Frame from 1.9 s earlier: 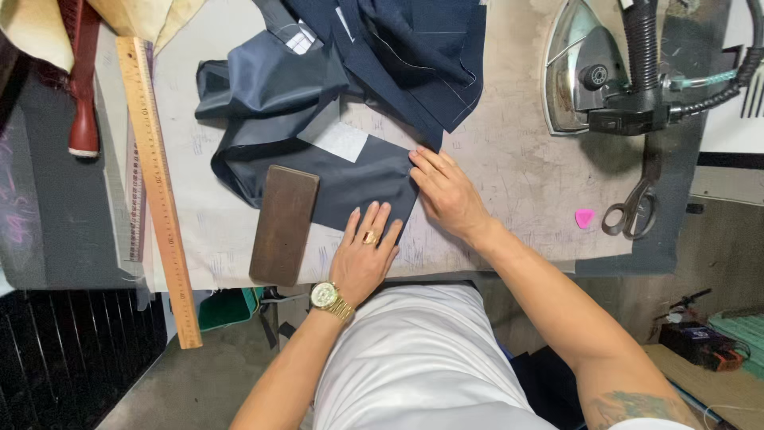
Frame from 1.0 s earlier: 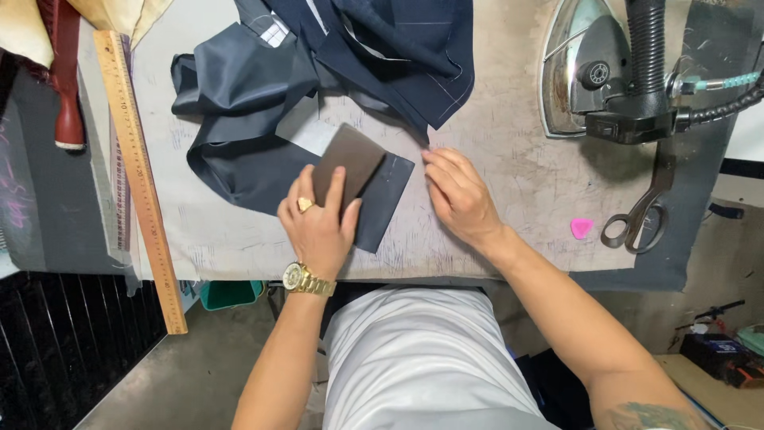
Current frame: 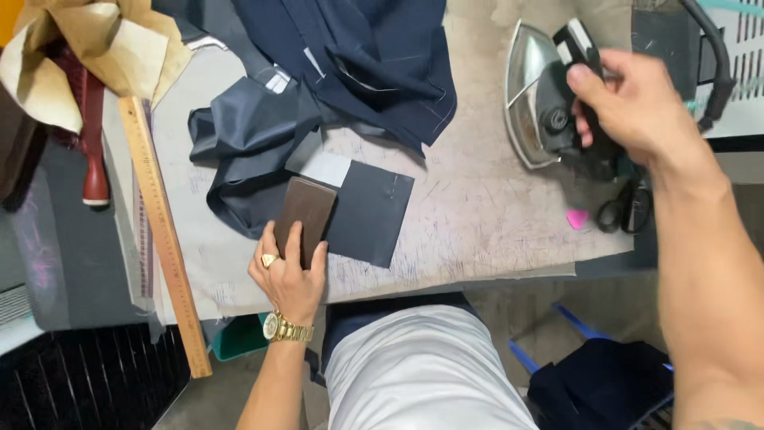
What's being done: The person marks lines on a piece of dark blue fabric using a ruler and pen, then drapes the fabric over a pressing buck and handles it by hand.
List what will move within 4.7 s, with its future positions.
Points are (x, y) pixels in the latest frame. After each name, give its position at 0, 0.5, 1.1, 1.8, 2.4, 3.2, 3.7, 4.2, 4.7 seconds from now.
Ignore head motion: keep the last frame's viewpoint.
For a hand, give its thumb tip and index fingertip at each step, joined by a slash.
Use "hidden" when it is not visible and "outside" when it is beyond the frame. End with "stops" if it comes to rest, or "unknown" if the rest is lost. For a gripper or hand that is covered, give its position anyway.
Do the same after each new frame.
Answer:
brown wooden pressing block: (303, 223) (354, 259) (379, 213) (285, 257) (295, 239) (272, 247) stops
steam iron with black handle: (563, 105) (412, 207) (468, 199) (566, 81) stops
blue and clear pen: hidden hidden hidden hidden hidden hidden hidden (317, 208) (293, 201)
left hand: (322, 242)/(299, 225) (360, 283)/(354, 262) (386, 237)/(380, 215) (307, 270)/(280, 260) (320, 251)/(291, 239) outside outside (300, 188)/(300, 175) (314, 187)/(310, 186)
right hand: (571, 74)/(570, 88) (391, 219)/(405, 190) (448, 198)/(464, 173) (598, 46)/(609, 53) (563, 123)/(566, 90) (474, 181)/(480, 173) (488, 224)/(491, 217) (333, 238)/(341, 247) (351, 186)/(354, 172)

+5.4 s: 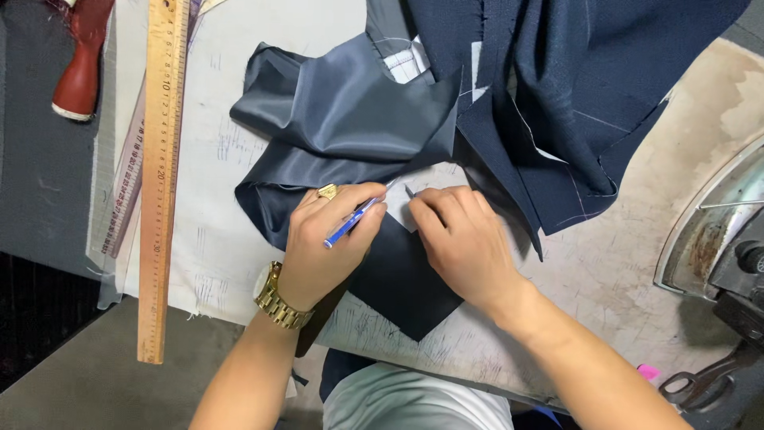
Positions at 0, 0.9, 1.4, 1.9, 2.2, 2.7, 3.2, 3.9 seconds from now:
blue and clear pen: (358, 216) (362, 226) (365, 226) (365, 226) (365, 226) (366, 225) (366, 225) (361, 236)
left hand: (383, 202)/(390, 190) (384, 211)/(386, 203) (385, 211)/(388, 201) (386, 210)/(388, 201) (387, 210)/(388, 201) (388, 209)/(388, 199) (388, 210)/(390, 200) (390, 222)/(386, 214)
right hand: (421, 211)/(409, 204) (413, 210)/(408, 210) (412, 209)/(407, 208) (412, 210)/(408, 209) (414, 210)/(408, 209) (413, 208)/(407, 207) (414, 208)/(407, 207) (425, 215)/(422, 213)

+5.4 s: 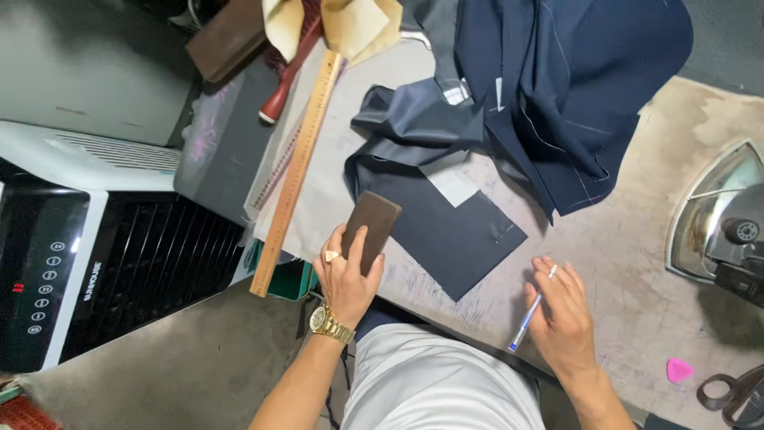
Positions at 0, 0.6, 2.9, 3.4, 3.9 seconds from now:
brown wooden pressing block: (364, 235) (317, 224) stops
blue and clear pen: (532, 309) (470, 317) (512, 413) (529, 311) (535, 298)
clear purple-tinted plastic ruler: (290, 141) (295, 147) (494, 294) (498, 237) (503, 228)
left hand: (377, 253)/(363, 228) (279, 187)/(265, 180) (372, 270)/(398, 262) (453, 243)/(468, 224) (464, 237)/(476, 215)
right hand: (530, 289)/(533, 277) (474, 294)/(482, 278) (506, 372)/(522, 370) (518, 278)/(529, 277) (526, 268)/(537, 271)

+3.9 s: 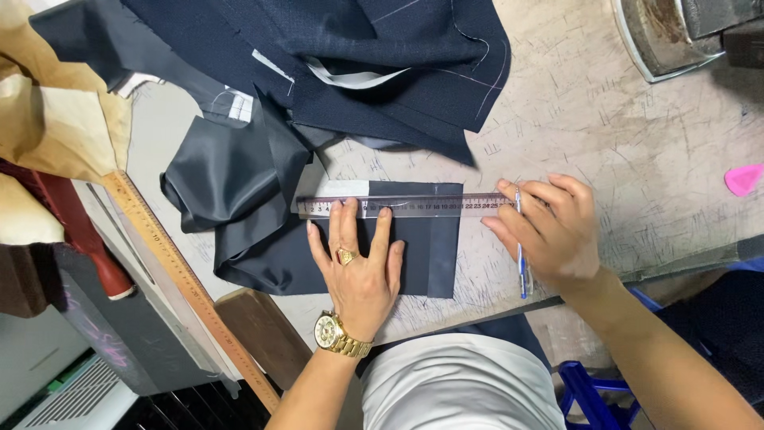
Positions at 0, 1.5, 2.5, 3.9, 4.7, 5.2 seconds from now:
blue and clear pen: (521, 242) (575, 261) stops
right hand: (488, 214)/(500, 210) (557, 226)/(580, 219) (568, 226)/(572, 231) stops

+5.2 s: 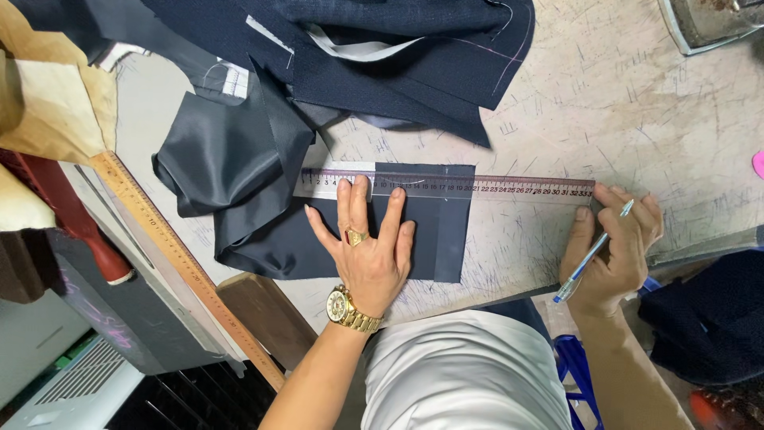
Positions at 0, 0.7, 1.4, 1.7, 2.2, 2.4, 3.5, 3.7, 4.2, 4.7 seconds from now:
blue and clear pen: (593, 251) (570, 259) (640, 289) (450, 200) (338, 149) (344, 156) (364, 159) (326, 164) (370, 169) (508, 232)
clear purple-tinted plastic ruler: (446, 186) (445, 186) (440, 192) (438, 190) (431, 193) (427, 194) (425, 192) (432, 191) stops
left hand: (408, 219)/(402, 190) (404, 216)/(403, 189) (420, 229)/(417, 187) (419, 225)/(413, 191) (407, 215)/(406, 198) (404, 213)/(404, 197) (400, 214)/(405, 197) (403, 218)/(410, 199) (408, 217)/(410, 201) (414, 222)/(416, 188)
right hand: (588, 209)/(589, 217) (564, 215)/(564, 221) (603, 235)/(586, 221) (409, 189)/(398, 185) (316, 166)/(307, 159) (322, 166)/(319, 168) (337, 172)/(358, 173) (308, 177)/(321, 174) (348, 176)/(356, 173) (489, 226)/(482, 202)

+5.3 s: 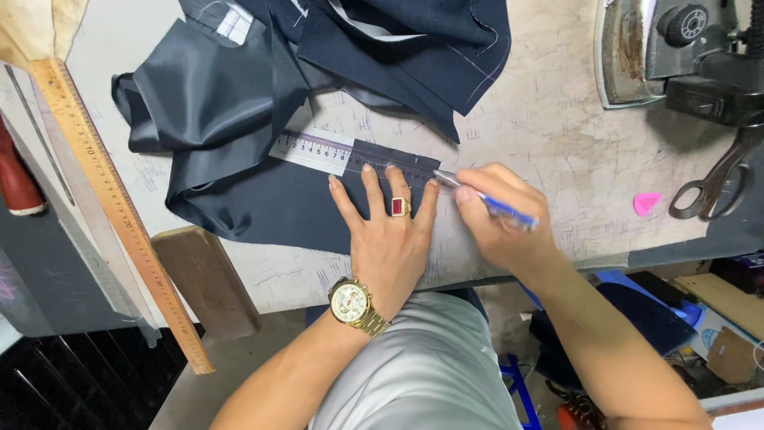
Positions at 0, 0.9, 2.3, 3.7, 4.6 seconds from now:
blue and clear pen: (486, 199) (400, 158) (475, 170) (457, 168) (570, 287)
clear purple-tinted plastic ruler: (396, 168) (400, 170) (410, 172) (404, 168) (474, 223)
left hand: (415, 214)/(432, 181) (417, 221)/(420, 196) (412, 209)/(437, 178) (413, 207)/(431, 179) (467, 222)/(470, 211)
right hand: (452, 186)/(445, 174) (382, 154)/(380, 156) (454, 165)/(451, 174) (434, 163)/(432, 171) (553, 274)/(557, 260)

